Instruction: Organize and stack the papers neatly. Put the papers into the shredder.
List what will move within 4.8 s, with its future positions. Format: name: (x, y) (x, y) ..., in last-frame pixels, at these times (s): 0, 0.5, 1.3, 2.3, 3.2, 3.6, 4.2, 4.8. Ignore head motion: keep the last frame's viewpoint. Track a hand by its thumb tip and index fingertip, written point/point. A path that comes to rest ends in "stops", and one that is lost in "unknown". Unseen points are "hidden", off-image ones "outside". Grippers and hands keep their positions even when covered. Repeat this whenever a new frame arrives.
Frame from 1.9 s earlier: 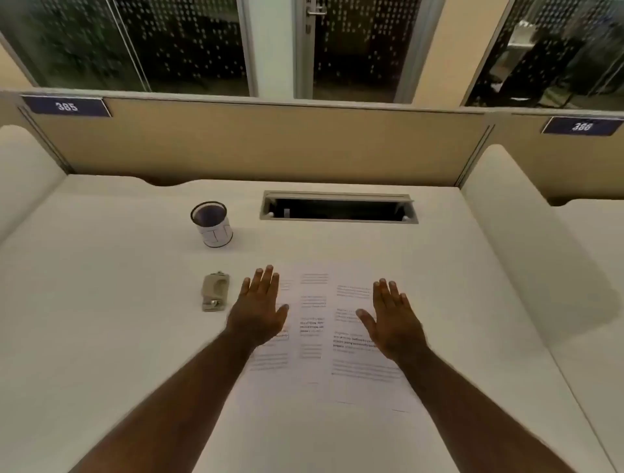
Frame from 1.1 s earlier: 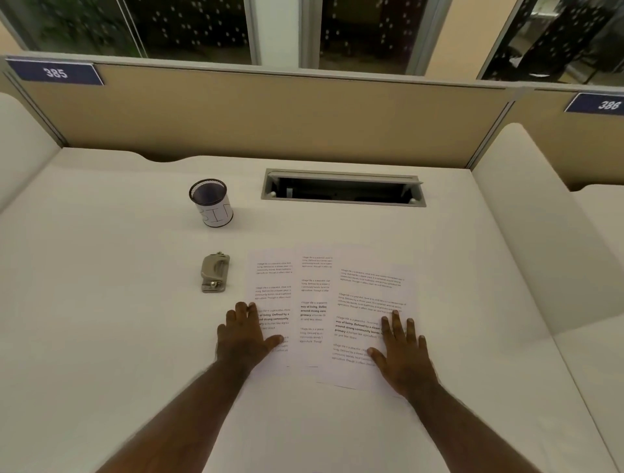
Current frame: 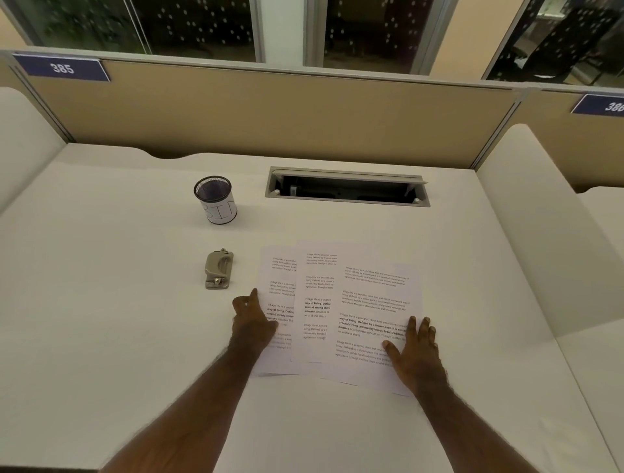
stack of printed papers: (336, 314) (336, 312) (337, 302) (349, 262) (327, 266) (331, 267) (324, 292) (339, 280)
left hand: (275, 323)/(253, 293) (286, 313)/(284, 300) (304, 309)/(307, 289) (320, 268)/(319, 244) (311, 280)/(307, 267) (264, 265)/(270, 257) (267, 300)/(268, 282) (300, 325)/(302, 308)
right hand: (387, 340)/(416, 316) (365, 336)/(388, 309) (369, 302)/(362, 296) (364, 280)/(370, 264) (365, 318)/(362, 309) (393, 303)/(388, 294) (380, 311)/(379, 302) (369, 301)/(367, 287)

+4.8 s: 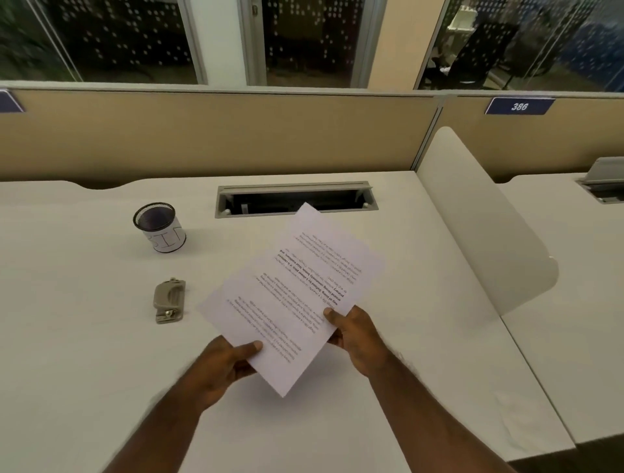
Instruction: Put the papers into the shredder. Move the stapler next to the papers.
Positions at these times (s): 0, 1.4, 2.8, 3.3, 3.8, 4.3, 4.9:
stack of printed papers: (293, 295) (288, 284) (272, 284) (280, 300) (275, 307) stops
metal hole punch: (170, 300) (170, 300) (170, 300) (170, 300) (170, 297) (201, 297) (218, 302)
left hand: (259, 347)/(261, 328) (233, 310)/(234, 305) (249, 331)/(248, 321) (152, 303)/(151, 315) (161, 292)/(164, 298) (192, 294)/(192, 303) (211, 298)/(211, 307)
right hand: (325, 311)/(323, 296) (330, 322)/(329, 311) (303, 304)/(299, 298) (312, 312)/(308, 305) (307, 318)/(303, 313) stops

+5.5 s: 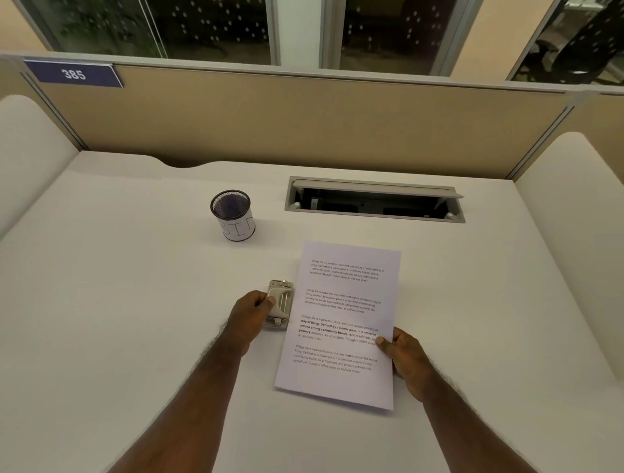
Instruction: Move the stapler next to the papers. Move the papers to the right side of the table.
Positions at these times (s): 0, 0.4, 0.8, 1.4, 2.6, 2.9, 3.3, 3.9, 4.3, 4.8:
stack of printed papers: (343, 320) (342, 320) (340, 322) (339, 322) (346, 323) (357, 328) (360, 331) (374, 319) (425, 297) (457, 286)
metal hole punch: (279, 304) (287, 307) (292, 310) (292, 311) (265, 301) (231, 301) (225, 303) stops
left hand: (271, 299)/(271, 308) (280, 301)/(279, 311) (287, 304)/(286, 305) (290, 309)/(291, 309) (259, 297)/(256, 306) (226, 295)/(222, 307) (218, 295)/(216, 306) (321, 322)/(312, 308) (374, 301)/(384, 302) (412, 286)/(417, 286)
right hand: (376, 340)/(372, 333) (376, 340)/(370, 332) (376, 340)/(370, 334) (375, 341)/(370, 334) (383, 342)/(378, 334) (394, 347)/(388, 338) (396, 350)/(391, 340) (416, 339)/(408, 328) (470, 310)/(459, 304) (500, 300)/(493, 294)

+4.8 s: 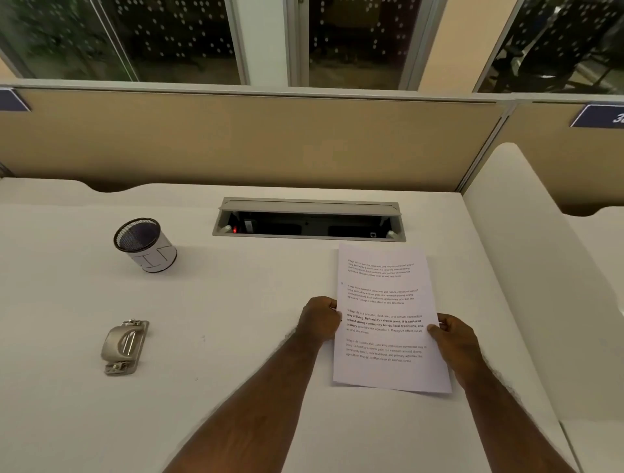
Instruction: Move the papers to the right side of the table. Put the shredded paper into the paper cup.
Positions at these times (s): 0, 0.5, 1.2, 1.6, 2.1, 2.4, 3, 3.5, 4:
tiny paper scrap: (192, 366) (192, 366) (192, 366) (192, 368) (192, 371) (192, 373) (173, 351) (113, 251) hidden
tiny paper scrap: (204, 335) (204, 335) (204, 335) (204, 335) (204, 334) (202, 335) (215, 313) (161, 243) hidden
left hand: (336, 317)/(344, 317) (316, 311)/(318, 302) (175, 378)/(184, 361) (197, 378)/(199, 362) (193, 368)/(201, 367) (193, 377)/(192, 382) (169, 349)/(174, 350) (109, 248)/(115, 249) (121, 232)/(130, 227)
right hand: (432, 330)/(427, 322) (429, 321)/(436, 308) (224, 355)/(217, 337) (210, 349)/(207, 328) (205, 338)/(208, 332) (206, 331)/(210, 334) (220, 311)/(218, 322) (164, 241)/(168, 252) (140, 229)/(138, 231)

